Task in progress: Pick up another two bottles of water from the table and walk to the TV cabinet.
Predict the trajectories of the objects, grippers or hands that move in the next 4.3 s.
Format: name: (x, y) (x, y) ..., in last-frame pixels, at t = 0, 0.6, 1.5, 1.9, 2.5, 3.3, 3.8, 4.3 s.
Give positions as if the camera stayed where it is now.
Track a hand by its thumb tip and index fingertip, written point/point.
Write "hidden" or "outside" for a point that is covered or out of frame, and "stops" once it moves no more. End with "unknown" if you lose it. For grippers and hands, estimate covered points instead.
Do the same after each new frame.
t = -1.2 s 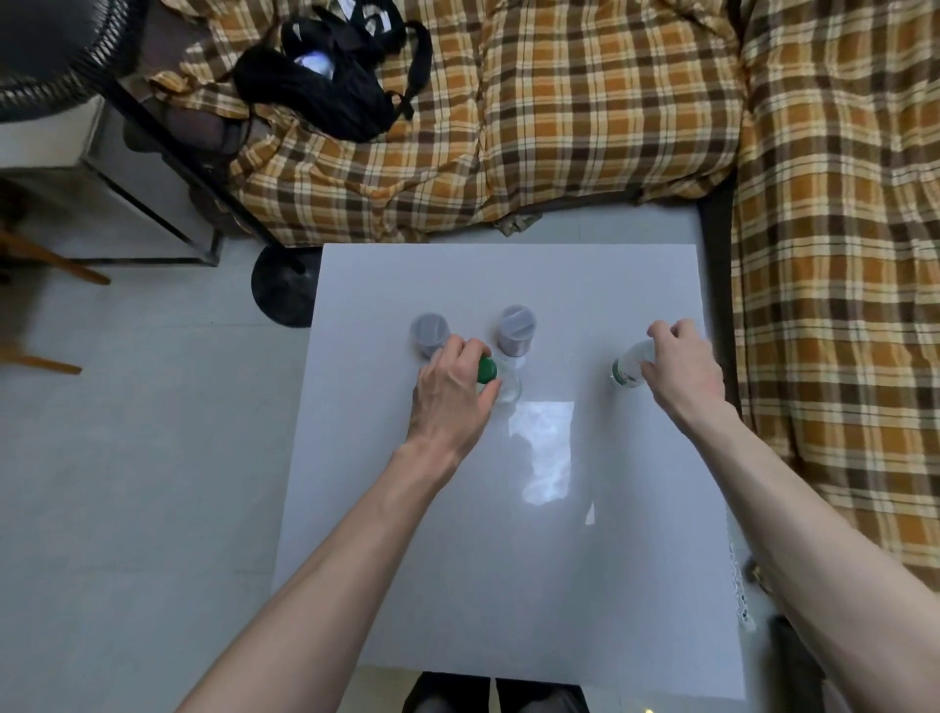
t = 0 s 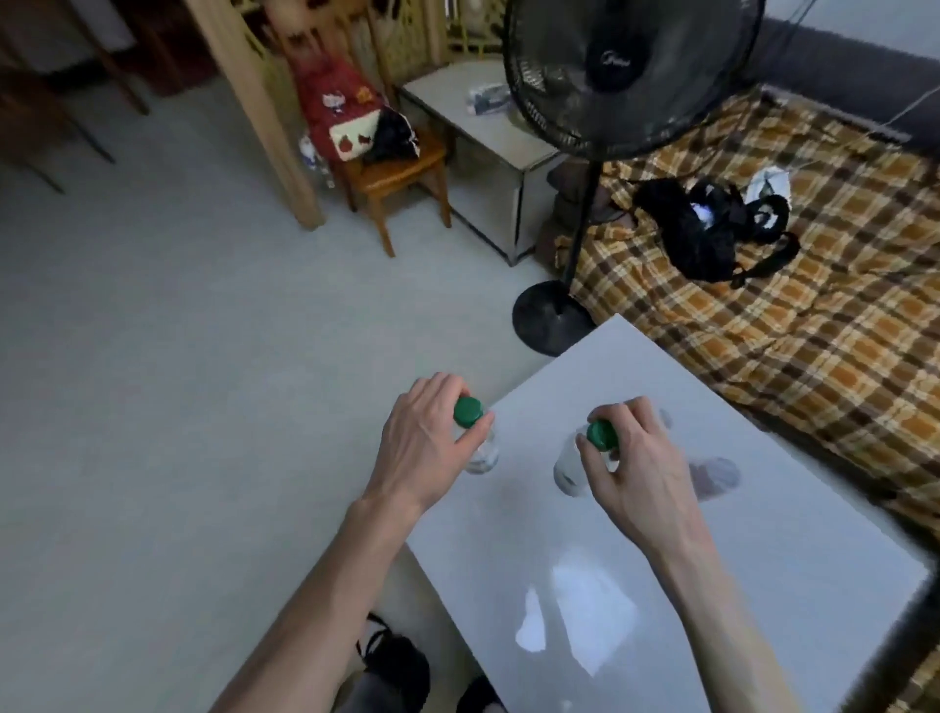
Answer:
clear water bottle with green cap: (476, 438) (5, 482) outside outside outside outside outside outside
clear water bottle with green cap: (580, 459) (135, 400) outside outside outside outside outside outside
left hand: (486, 412)/(461, 414) (0, 432)/outside outside outside outside outside outside outside
right hand: (585, 436)/(593, 425) (125, 366)/(128, 350) outside outside outside outside outside outside

